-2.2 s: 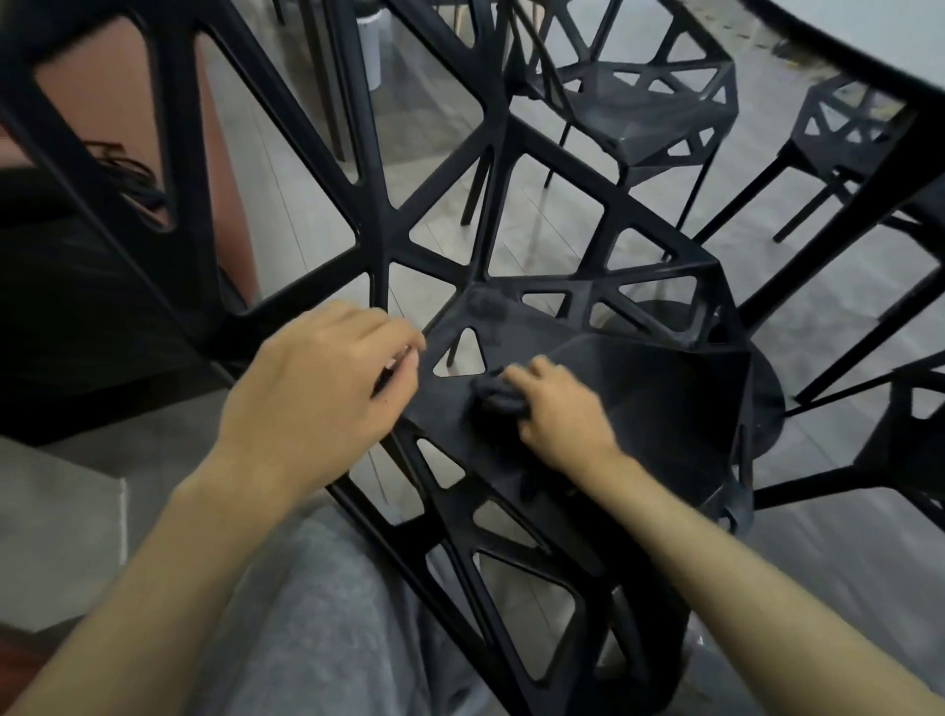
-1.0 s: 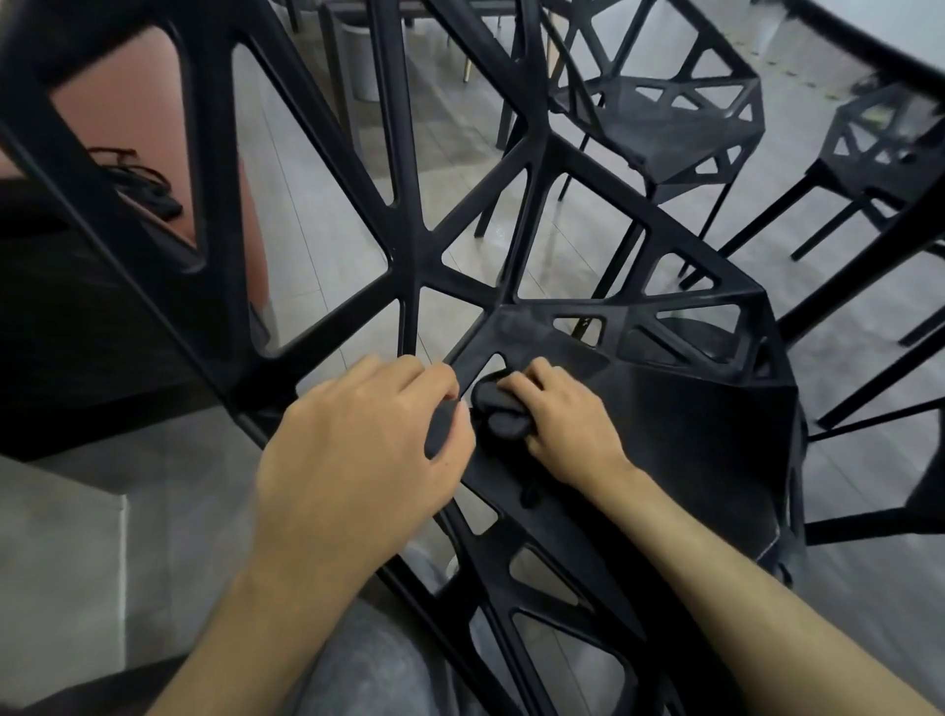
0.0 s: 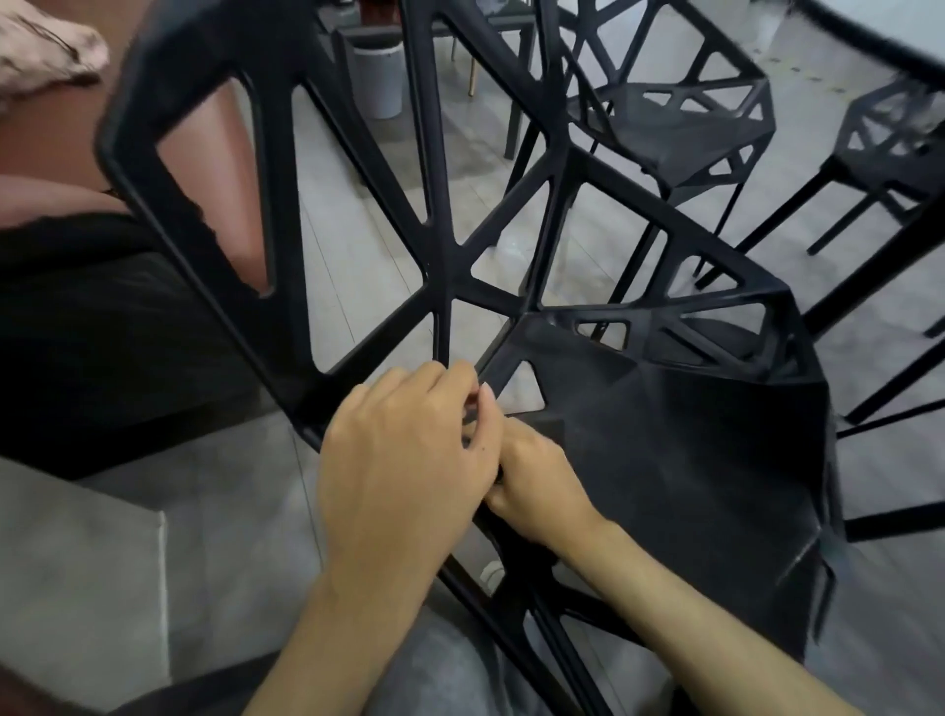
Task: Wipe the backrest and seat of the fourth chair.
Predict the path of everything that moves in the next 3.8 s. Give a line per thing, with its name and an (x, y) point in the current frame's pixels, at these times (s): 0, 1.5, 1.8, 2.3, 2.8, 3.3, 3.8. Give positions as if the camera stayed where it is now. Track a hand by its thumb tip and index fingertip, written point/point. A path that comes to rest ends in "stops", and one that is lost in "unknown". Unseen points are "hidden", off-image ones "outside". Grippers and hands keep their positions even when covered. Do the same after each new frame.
black geometric lattice chair: (569, 399) (593, 427) (600, 437) (593, 431) (598, 429) (581, 416) (581, 416)
dark gray and yellow-green cloth: (495, 480) (717, 676) (798, 557) (732, 611) (815, 630) (845, 581) (828, 417)
left hand: (478, 389)/(466, 413) (578, 503)/(562, 546) (597, 531)/(572, 577) (587, 532)/(569, 580) (756, 544)/(735, 551) (711, 509)/(759, 466) (704, 505)/(762, 455)
right hand: (474, 469)/(447, 434) outside/(722, 645) (817, 594)/(826, 537) (754, 624)/(746, 580) (800, 632)/(830, 599) (827, 582)/(843, 554) (837, 435)/(841, 405)

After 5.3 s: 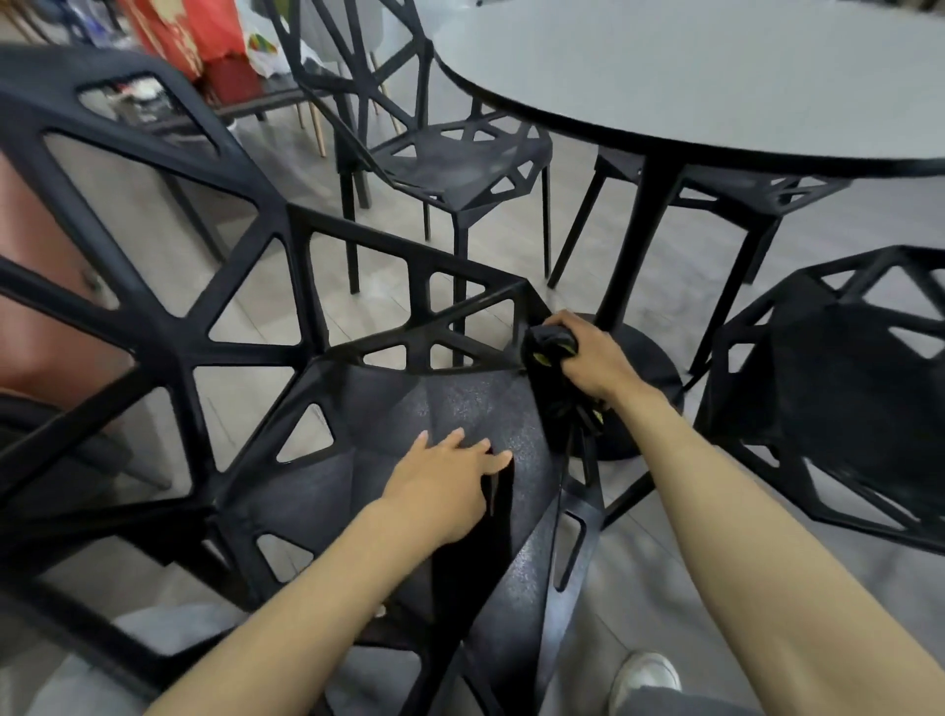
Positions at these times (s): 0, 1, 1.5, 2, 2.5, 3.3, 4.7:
black geometric lattice chair: (357, 440) (370, 440) (396, 379) (386, 362) (353, 370) (323, 390) (330, 383)
dark gray and yellow-green cloth: (548, 354) (597, 415) (609, 397) (593, 395) (548, 434) (507, 494) (492, 466)
left hand: (465, 472)/(511, 427) (209, 513)/(223, 510) (262, 370)/(256, 378) (251, 332)/(245, 340) (268, 362)/(286, 340) (389, 466)/(408, 451) (404, 450)/(409, 440)
right hand: (568, 367)/(542, 334) (625, 425)/(599, 382) (626, 416)/(617, 370) (604, 411)/(603, 371) (559, 443)/(567, 402) (540, 500)/(520, 463) (525, 468)/(499, 436)

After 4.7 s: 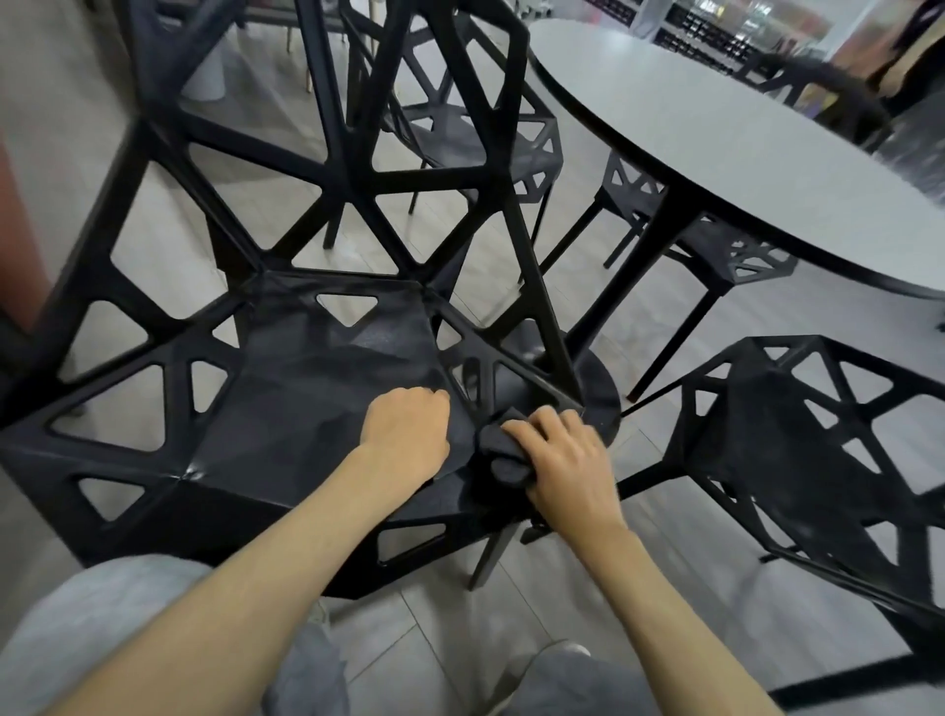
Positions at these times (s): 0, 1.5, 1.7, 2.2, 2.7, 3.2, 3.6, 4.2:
dark gray and yellow-green cloth: (505, 455) (502, 374) (443, 327) (455, 347) (453, 342) (415, 306) (461, 356) (466, 441)
left hand: (428, 426)/(433, 417) (419, 439)/(428, 413) (428, 447)/(432, 413) (412, 438)/(429, 418) (415, 456)/(427, 430) (413, 451)/(428, 427) (415, 466)/(436, 421) (414, 454)/(435, 425)
right hand: (535, 461)/(517, 428) (530, 392)/(519, 363) (474, 336)/(464, 323) (482, 327)/(472, 322) (489, 360)/(481, 339) (438, 308)/(428, 293) (487, 365)/(482, 345) (497, 457)/(486, 428)

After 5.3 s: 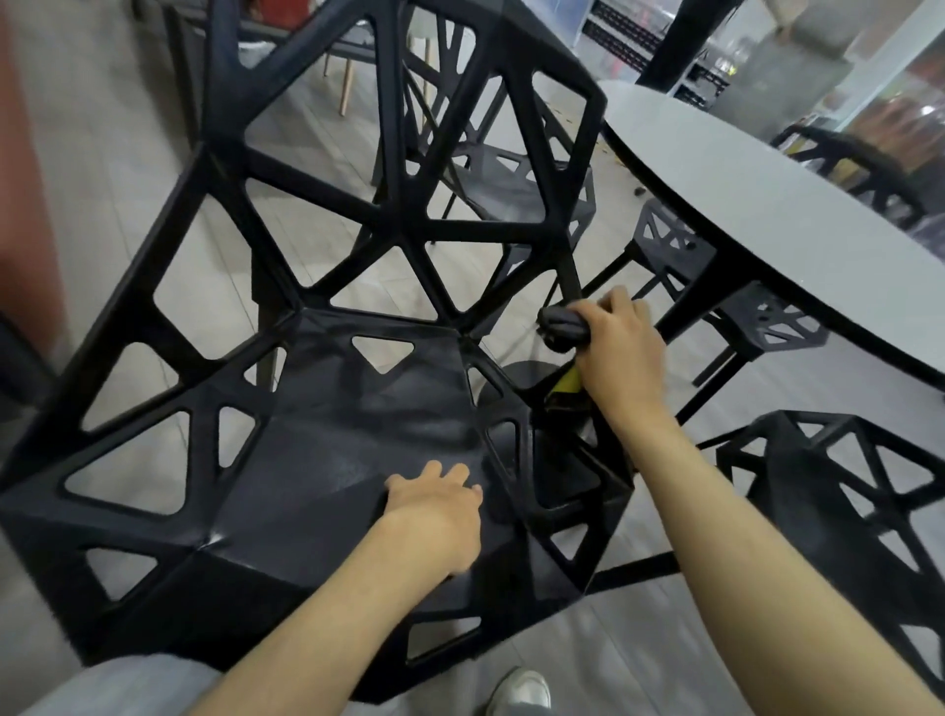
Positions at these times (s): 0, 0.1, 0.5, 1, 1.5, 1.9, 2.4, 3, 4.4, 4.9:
black geometric lattice chair: (378, 390) (378, 390) (378, 390) (378, 390) (378, 390) (378, 390) (378, 390) (378, 390) (381, 404) (386, 355)
dark gray and yellow-green cloth: (563, 343) (566, 357) (589, 441) (549, 384) (561, 337) (556, 306) (518, 278) (516, 276) (576, 499) (534, 420)
left hand: (448, 533)/(473, 481) (451, 525)/(473, 483) (454, 525)/(477, 484) (453, 526)/(475, 484) (437, 463)/(437, 443) (427, 451)/(442, 432) (431, 461)/(438, 436) (434, 468)/(442, 430) (333, 370)/(355, 334) outside
right hand: (586, 335)/(572, 315) (593, 348)/(578, 327) (610, 440)/(597, 411) (583, 372)/(572, 361) (589, 332)/(575, 310) (585, 305)/(567, 282) (553, 273)/(540, 262) (547, 281)/(539, 265) (602, 511)/(591, 468) (542, 445)/(548, 407)

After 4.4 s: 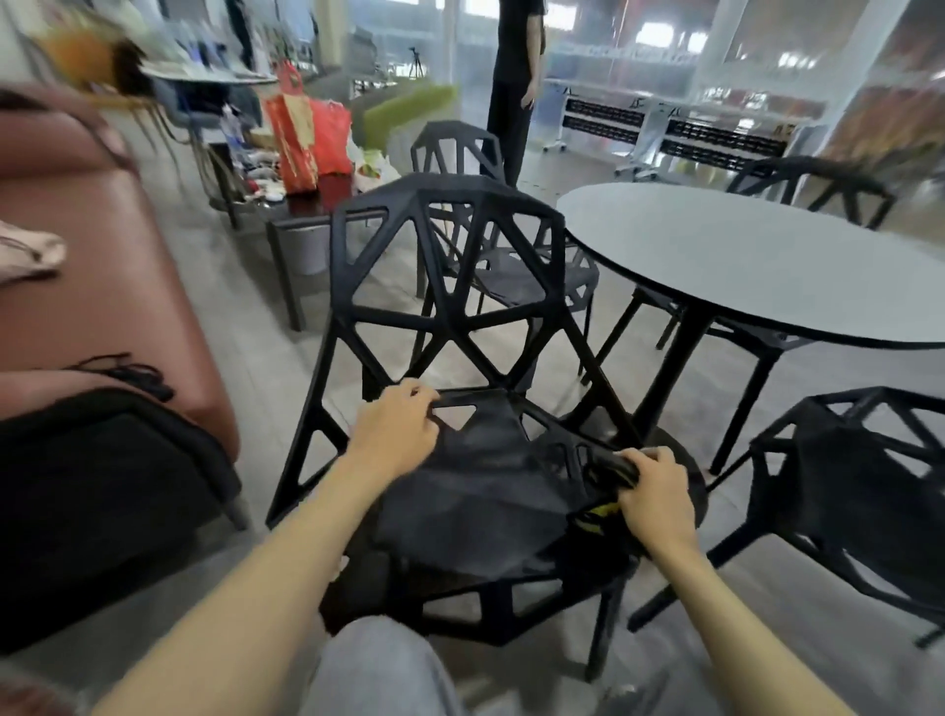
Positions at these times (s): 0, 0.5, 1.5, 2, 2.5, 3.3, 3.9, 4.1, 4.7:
black geometric lattice chair: (458, 443) (447, 432) (412, 393) (433, 434) (436, 461) (433, 479) (432, 488) stops
dark gray and yellow-green cloth: (608, 484) (569, 438) (514, 315) (595, 290) (559, 384) (501, 435) (537, 490) (550, 488) (561, 398)
left hand: (426, 419)/(434, 397) (386, 198)/(353, 172) (224, 208)/(212, 256) (206, 241)/(199, 327) (274, 196)/(239, 205) (320, 228)/(326, 186) (304, 211)/(318, 186) (291, 210)/(304, 187) (285, 207)/(260, 192)
right hand: (629, 489)/(613, 460) (579, 455)/(577, 426) (531, 320)/(517, 289) (609, 300)/(594, 260) (568, 374)/(558, 359) (525, 431)/(502, 409) (554, 489)/(533, 469) (569, 497)/(545, 453) (585, 409)/(574, 353)

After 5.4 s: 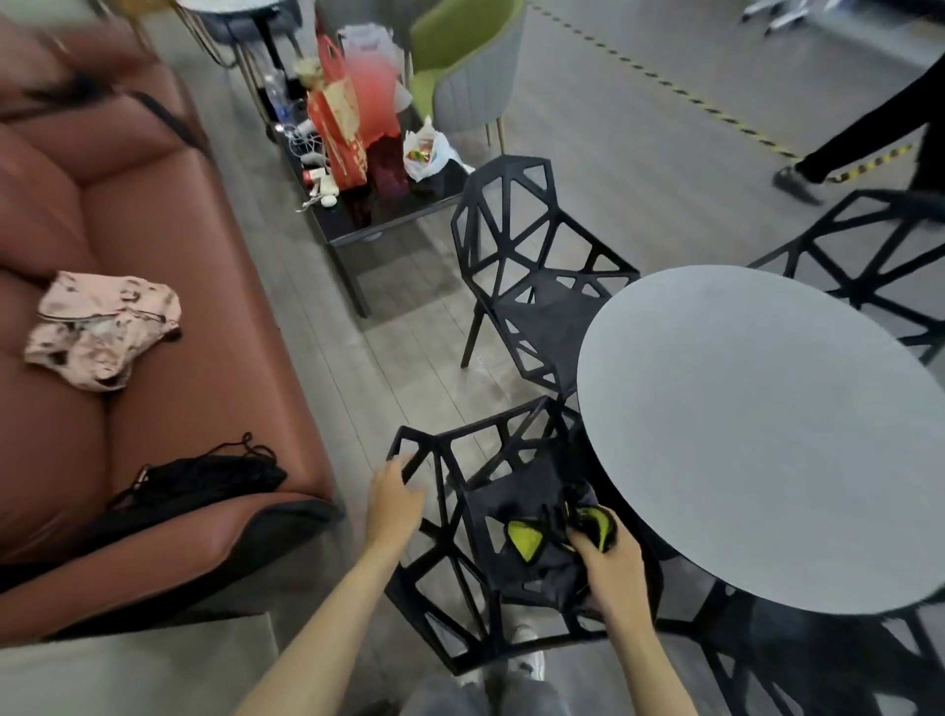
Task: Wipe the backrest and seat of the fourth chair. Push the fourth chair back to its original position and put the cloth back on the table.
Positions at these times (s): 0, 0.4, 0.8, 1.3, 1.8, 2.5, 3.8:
black geometric lattice chair: (495, 524) (525, 537) (525, 537) (525, 537) (525, 537) (525, 537) hidden
dark gray and yellow-green cloth: (558, 539) (517, 440) (443, 379) (439, 359) (440, 289) (430, 133) (575, 35)
left hand: (418, 485)/(414, 459) (526, 449)/(499, 417) (427, 365)/(419, 359) (433, 311)/(439, 317) (404, 241)/(416, 230) (394, 167)/(401, 161) (563, 35)/(560, 22)
right hand: (568, 531)/(571, 513) (515, 429)/(521, 417) (468, 364)/(474, 364) (486, 360)/(491, 347) (528, 316)/(542, 300) (477, 89)/(475, 69) (619, 27)/(631, 11)

